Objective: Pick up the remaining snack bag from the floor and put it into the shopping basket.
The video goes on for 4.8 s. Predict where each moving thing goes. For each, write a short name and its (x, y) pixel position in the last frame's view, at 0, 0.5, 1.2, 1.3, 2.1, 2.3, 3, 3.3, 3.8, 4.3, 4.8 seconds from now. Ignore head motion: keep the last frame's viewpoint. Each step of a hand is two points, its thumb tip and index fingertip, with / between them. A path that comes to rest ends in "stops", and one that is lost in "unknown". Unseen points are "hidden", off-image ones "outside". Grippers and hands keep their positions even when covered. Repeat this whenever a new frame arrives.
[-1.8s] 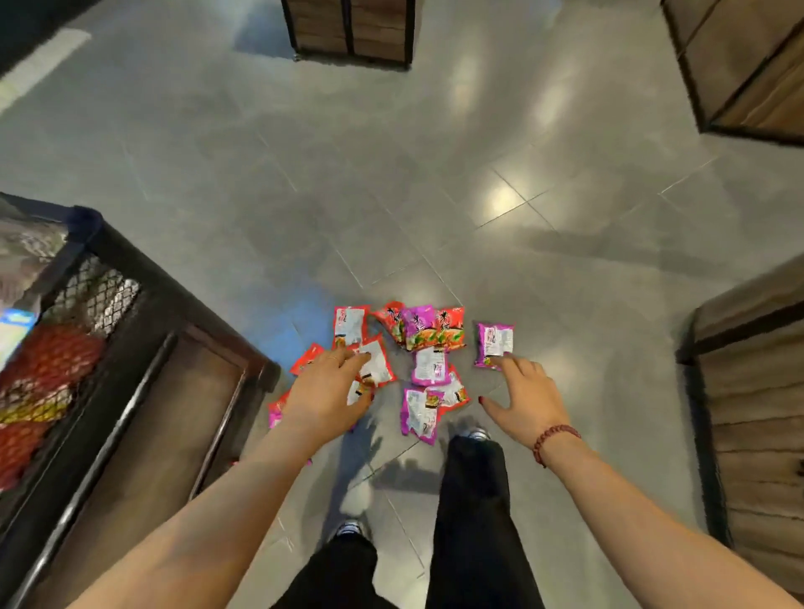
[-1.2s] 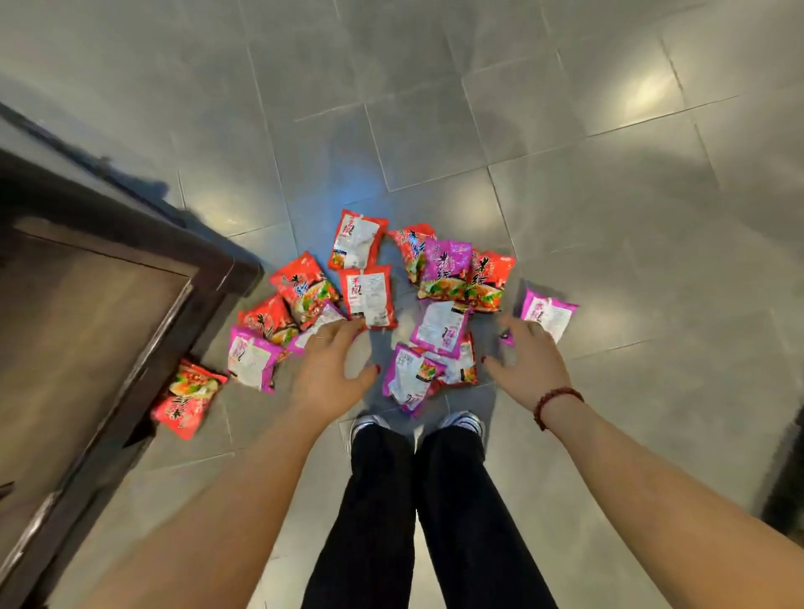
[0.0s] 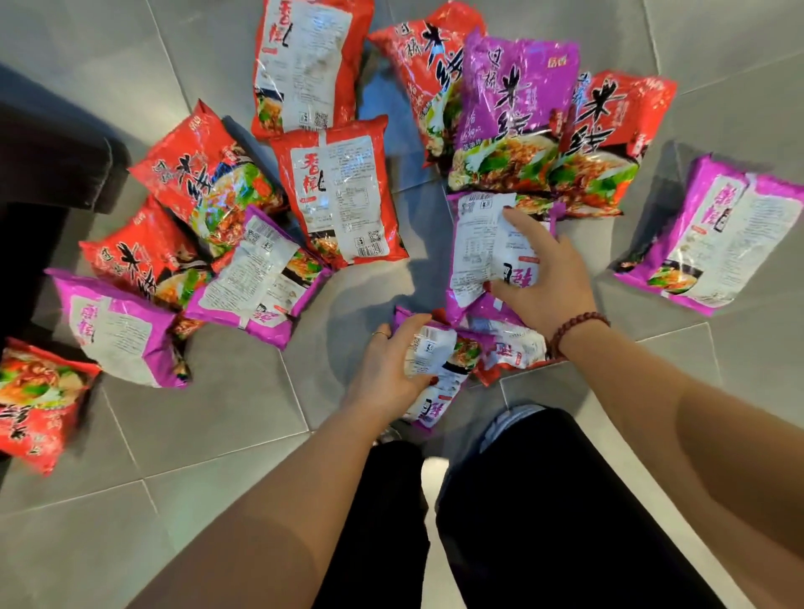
purple snack bag: (436, 368) (132, 436) hidden hidden hidden hidden hidden hidden hidden hidden hidden
left hand: (436, 376)/(428, 316) (150, 465)/outside unknown

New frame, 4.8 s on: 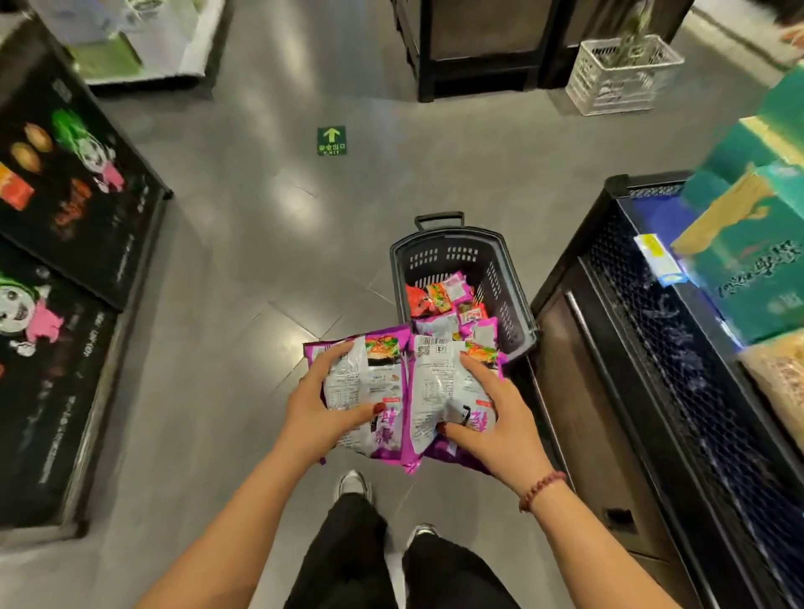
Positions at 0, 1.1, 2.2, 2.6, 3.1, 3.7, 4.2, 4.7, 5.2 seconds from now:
purple snack bag: (361, 394) (442, 213) (456, 288) (458, 288) (460, 290) (460, 282) (460, 282) hidden hidden
purple snack bag: (454, 399) (500, 215) (471, 300) (470, 301) (471, 304) (469, 301) (469, 301) hidden hidden
left hand: (379, 410)/(357, 349) (451, 203)/(462, 172) (455, 285)/(471, 274) (451, 288)/(468, 273) (456, 289)/(472, 282) (473, 234)/(490, 234) (467, 304)/(490, 317) (446, 603)/outside outside
right hand: (446, 427)/(461, 359) (484, 231)/(517, 202) (459, 300)/(484, 299) (458, 301)/(482, 303) (455, 303)/(478, 302) (473, 273)/(497, 276) (444, 349)/(466, 380) outside outside

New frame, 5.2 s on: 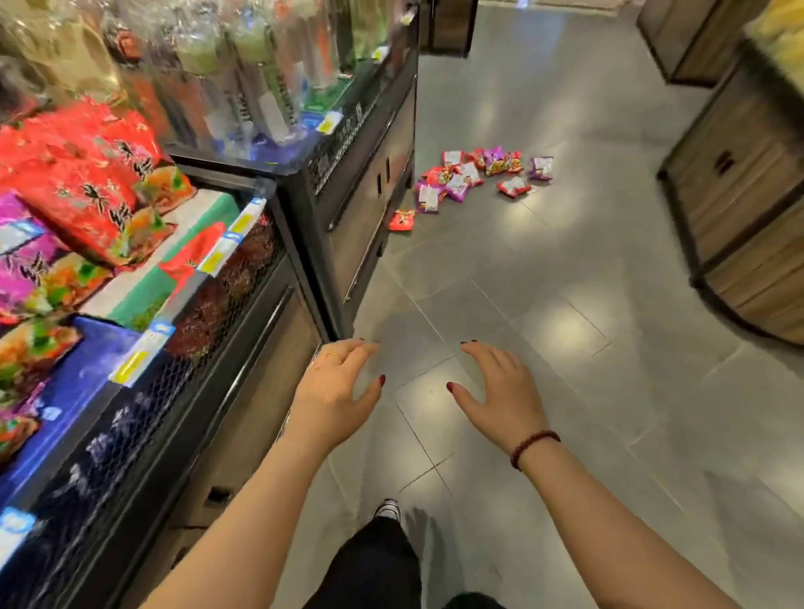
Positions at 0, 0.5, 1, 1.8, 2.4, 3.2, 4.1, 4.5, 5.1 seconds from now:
red snack bag: (514, 187) (514, 187) (514, 187) (514, 187) (514, 187) (514, 187) (513, 186) (512, 175) (526, 101)
purple snack bag: (541, 167) (541, 167) (541, 167) (541, 167) (541, 167) (541, 167) (540, 166) (535, 164) (535, 81)
left hand: (375, 380)/(370, 350) (439, 226)/(436, 208) (471, 142)/(469, 128) (505, 66)/(503, 66) (541, 36)/(537, 37) (550, 76)/(541, 79) (519, 189)/(511, 178) (518, 175)/(504, 169) (533, 93)/(512, 100)
right hand: (452, 384)/(462, 350) (493, 232)/(503, 214) (517, 148)/(523, 139) (537, 81)/(543, 76) (570, 47)/(573, 44) (575, 76)/(570, 75) (536, 172)/(538, 161) (534, 168)/(531, 159) (543, 88)/(529, 74)

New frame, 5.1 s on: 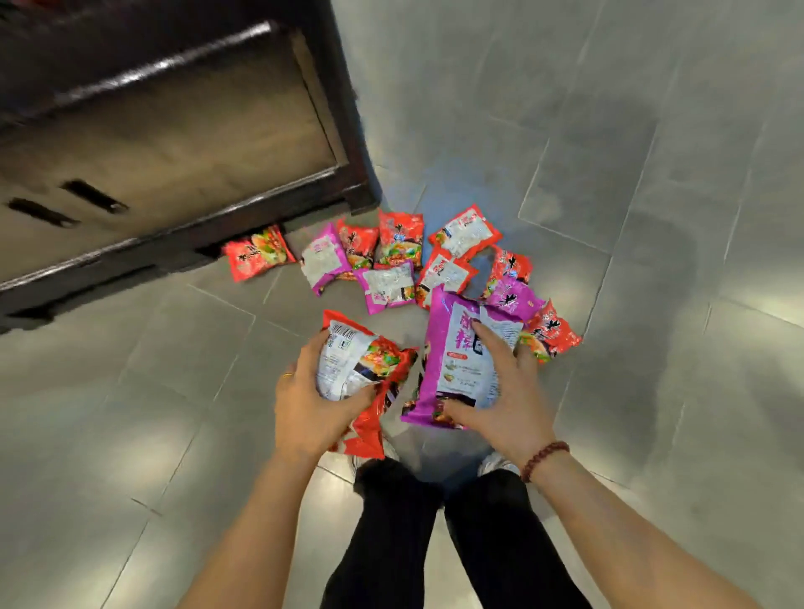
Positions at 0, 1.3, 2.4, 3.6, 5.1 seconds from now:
red snack bag: (358, 380) outside outside outside outside
purple snack bag: (465, 360) outside outside outside outside
left hand: (372, 391)/(335, 336) outside unknown
right hand: (439, 408)/(471, 326) outside outside outside outside

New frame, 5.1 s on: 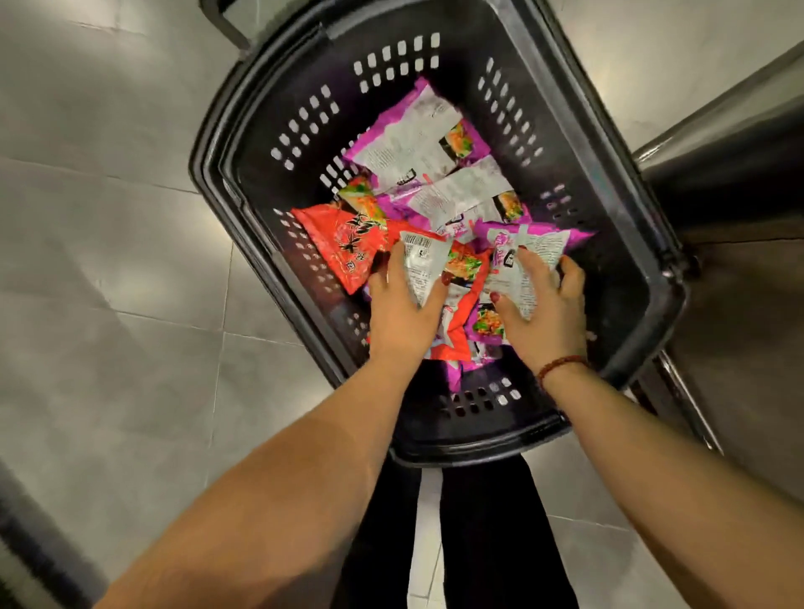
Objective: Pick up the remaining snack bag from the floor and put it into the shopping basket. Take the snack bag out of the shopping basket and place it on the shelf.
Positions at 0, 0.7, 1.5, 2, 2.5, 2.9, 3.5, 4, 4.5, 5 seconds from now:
red snack bag: (433, 291) (429, 299) outside hidden hidden hidden hidden hidden hidden hidden
purple snack bag: (521, 279) (519, 285) (536, 322) (536, 322) hidden hidden hidden hidden hidden hidden
left hand: (442, 279)/(398, 238) (450, 294)/(446, 252) unknown

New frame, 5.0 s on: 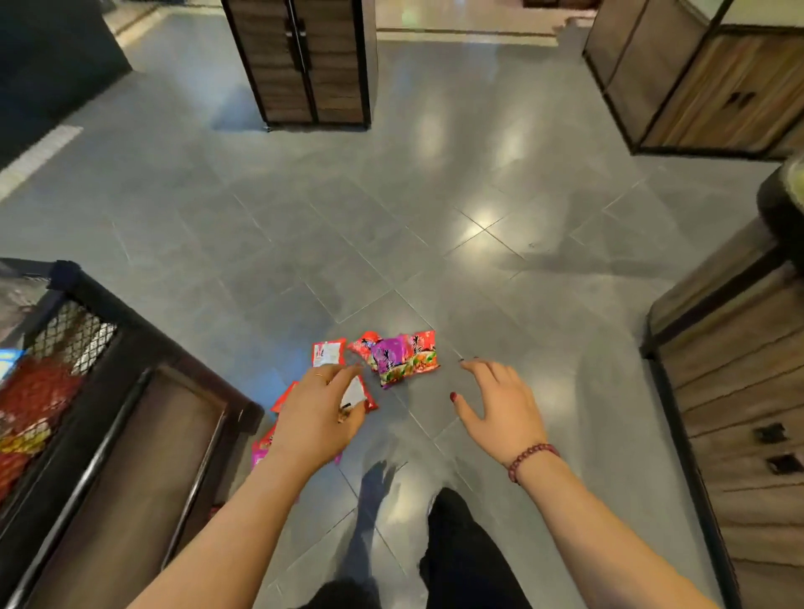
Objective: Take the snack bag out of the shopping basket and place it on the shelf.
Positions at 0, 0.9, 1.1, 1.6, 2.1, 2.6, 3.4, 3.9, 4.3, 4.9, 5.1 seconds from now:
purple snack bag: (393, 359) (393, 359) (393, 359) (393, 359) (390, 356) (397, 363) (353, 341) (317, 461) outside outside hidden
red snack bag: (423, 352) (423, 352) (423, 352) (423, 352) (420, 347) (421, 347) (379, 301) (323, 378) (251, 565) outside outside
left hand: (359, 408)/(355, 380) (381, 243)/(370, 237) (389, 254)/(374, 253) (397, 320)/(371, 323) (405, 365)/(378, 353) (407, 368)/(385, 357) (373, 338)/(335, 337) (351, 448)/(286, 470) outside unknown
right hand: (455, 397)/(463, 368) (448, 239)/(445, 225) (447, 236)/(442, 224) (431, 310)/(425, 299) (419, 354)/(420, 335) (419, 355)/(411, 337) (383, 311)/(360, 288) (339, 394)/(291, 377) (283, 573)/(202, 604) outside unknown

